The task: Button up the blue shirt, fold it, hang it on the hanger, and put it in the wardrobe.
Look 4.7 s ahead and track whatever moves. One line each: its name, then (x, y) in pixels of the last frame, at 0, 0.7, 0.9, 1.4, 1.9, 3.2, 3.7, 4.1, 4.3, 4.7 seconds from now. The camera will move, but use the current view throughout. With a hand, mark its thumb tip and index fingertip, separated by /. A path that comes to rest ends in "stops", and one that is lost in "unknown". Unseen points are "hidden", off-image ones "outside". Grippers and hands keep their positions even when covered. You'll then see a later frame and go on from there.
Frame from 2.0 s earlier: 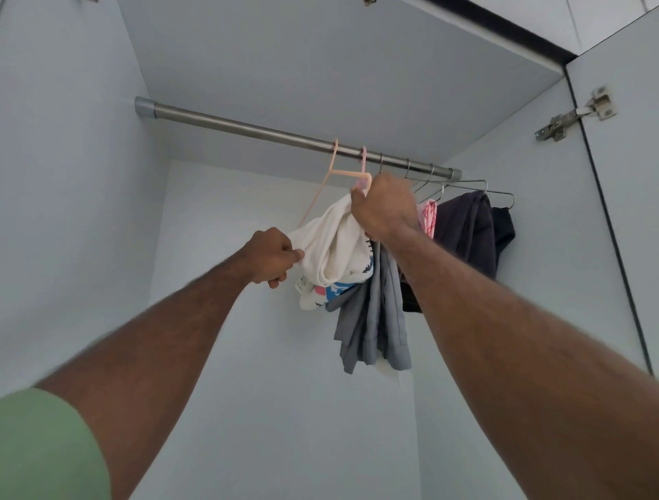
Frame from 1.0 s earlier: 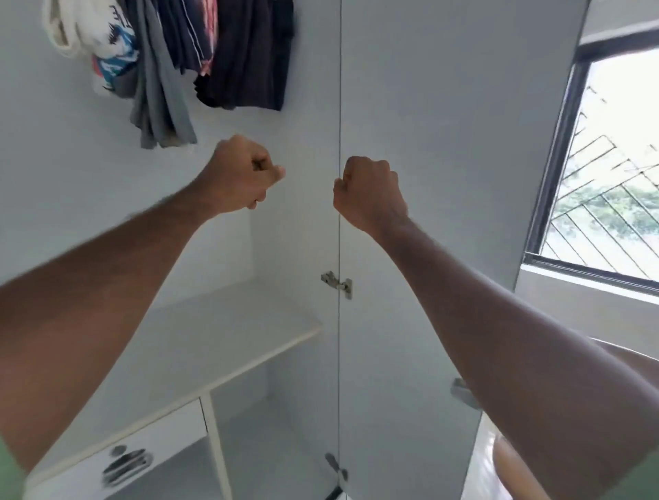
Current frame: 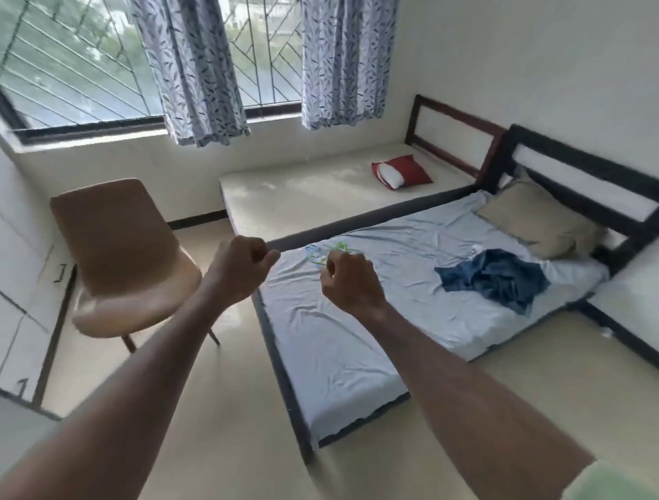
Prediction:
blue button-up shirt: (499, 277) (499, 277) (499, 277) (499, 277) (502, 278) (459, 287) (454, 302) (455, 294) (460, 295) (454, 299)
left hand: (276, 254)/(260, 274) (521, 232)/(509, 237) (514, 229)/(503, 233) (490, 250)/(485, 253) (484, 282)/(476, 275) (427, 291)/(422, 288) (466, 301)/(478, 286) (442, 309)/(454, 312) (452, 305)/(454, 308) (479, 289)/(492, 286)
right hand: (326, 268)/(331, 275) (557, 251)/(562, 257) (541, 240)/(546, 244) (509, 255)/(513, 261) (505, 285)/(519, 280) (452, 303)/(452, 305) (461, 311)/(461, 312) (472, 299)/(473, 306) (467, 299)/(477, 310) (495, 298)/(494, 302)

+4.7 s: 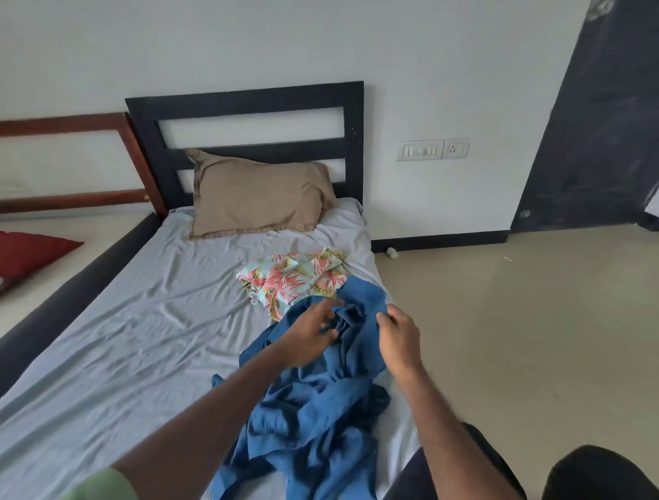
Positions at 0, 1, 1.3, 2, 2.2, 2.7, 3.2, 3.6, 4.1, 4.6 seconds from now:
blue button-up shirt: (314, 397) (298, 200) (255, 182) (191, 145) (182, 111) outside (103, 230) (232, 439) outside outside
left hand: (334, 333)/(343, 305) (137, 95)/(156, 91) outside outside outside unknown
right hand: (378, 320)/(390, 331) outside outside outside outside unknown

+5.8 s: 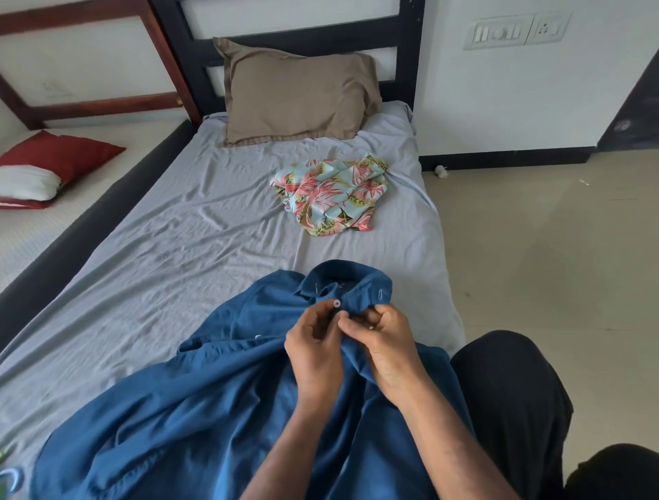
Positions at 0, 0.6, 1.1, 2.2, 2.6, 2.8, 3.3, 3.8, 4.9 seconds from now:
blue button-up shirt: (263, 407) (268, 406) (269, 406) (270, 409) (265, 406) (267, 405) (268, 404) (266, 406) (286, 400)
left hand: (340, 315)/(339, 306) (334, 311)/(337, 312) (342, 312)/(346, 313) (342, 310)/(346, 312) (338, 313)/(344, 316) (342, 311)/(351, 318) (337, 309)/(347, 327) (331, 311)/(338, 331) (286, 315)/(278, 319)
right hand: (338, 317)/(345, 318) (357, 307)/(356, 318) (353, 315)/(348, 317) (353, 312)/(354, 313) (353, 318)/(347, 314) (350, 317)/(351, 322) (351, 318)/(353, 325) (344, 319)/(344, 326) (358, 309)/(370, 328)

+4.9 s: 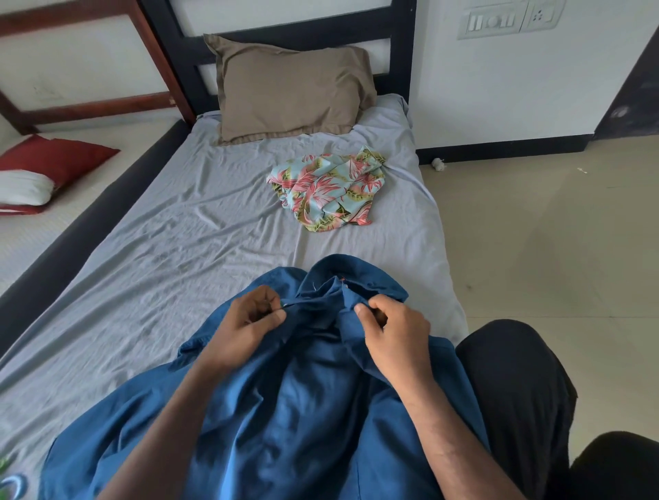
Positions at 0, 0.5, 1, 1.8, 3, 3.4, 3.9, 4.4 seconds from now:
blue button-up shirt: (288, 397) (290, 389) (308, 318) (258, 391) stops
left hand: (286, 311)/(278, 315) (251, 276)/(262, 283) (231, 129)/(242, 126) (325, 321)/(329, 313) (327, 321)/(329, 320) (332, 318)/(337, 325) (327, 317)/(339, 326) (326, 321)/(334, 322)
right hand: (359, 303)/(372, 322) (357, 329)/(366, 339) (363, 139)/(377, 166) (340, 323)/(347, 332) (340, 326)/(333, 323) (336, 325)/(332, 323) (336, 327)/(333, 322) (342, 320)/(336, 323)

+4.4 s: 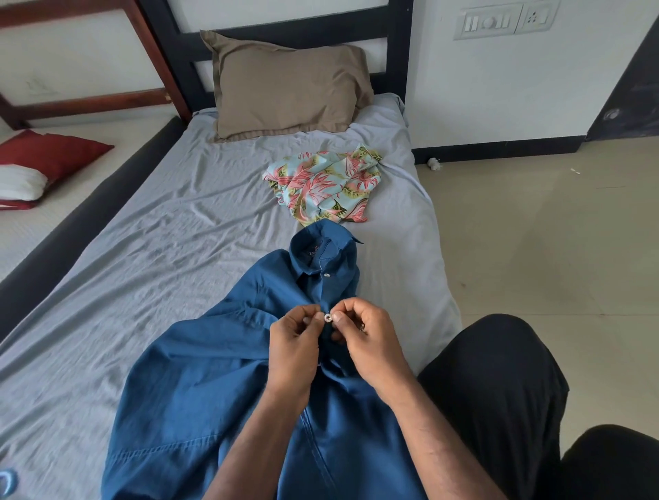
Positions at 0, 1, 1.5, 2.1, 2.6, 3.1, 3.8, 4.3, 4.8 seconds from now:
blue button-up shirt: (255, 383) (292, 386) (292, 363) (296, 359) (317, 382) (325, 388) (329, 391) (320, 383) (328, 387)
left hand: (321, 315)/(329, 316) (297, 334)/(295, 335) (279, 292)/(263, 307) (309, 285)/(302, 290) (322, 309)/(330, 311) (335, 329)/(326, 334) (334, 324)/(333, 314) (309, 301)/(310, 304) (333, 307)/(338, 309)
right hand: (337, 314)/(331, 317) (347, 294)/(356, 303) (376, 289)/(381, 292) (350, 279)/(355, 292) (338, 316)/(337, 323) (339, 312)/(340, 326) (337, 319)/(332, 319) (346, 317)/(348, 321) (344, 309)/(342, 312)

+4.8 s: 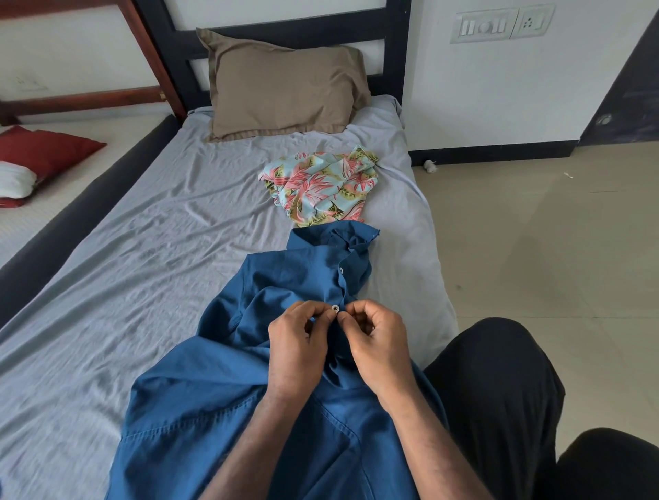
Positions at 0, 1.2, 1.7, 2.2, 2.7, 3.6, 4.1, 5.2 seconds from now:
blue button-up shirt: (324, 392) (320, 392) (320, 391) (320, 391) (294, 393) (292, 337) (309, 379) (324, 398)
left hand: (330, 310)/(335, 312) (334, 306)/(346, 316) (331, 299)/(340, 323) (330, 309)/(340, 319) (299, 372)/(295, 356) (241, 188)/(250, 176) (311, 316)/(309, 301) (324, 317)/(327, 324)
right hand: (341, 312)/(339, 315) (335, 316)/(335, 316) (335, 314)/(339, 316) (338, 314)/(336, 316) (330, 333)/(338, 332) (351, 226)/(361, 237) (328, 316)/(328, 321) (331, 321)/(334, 330)

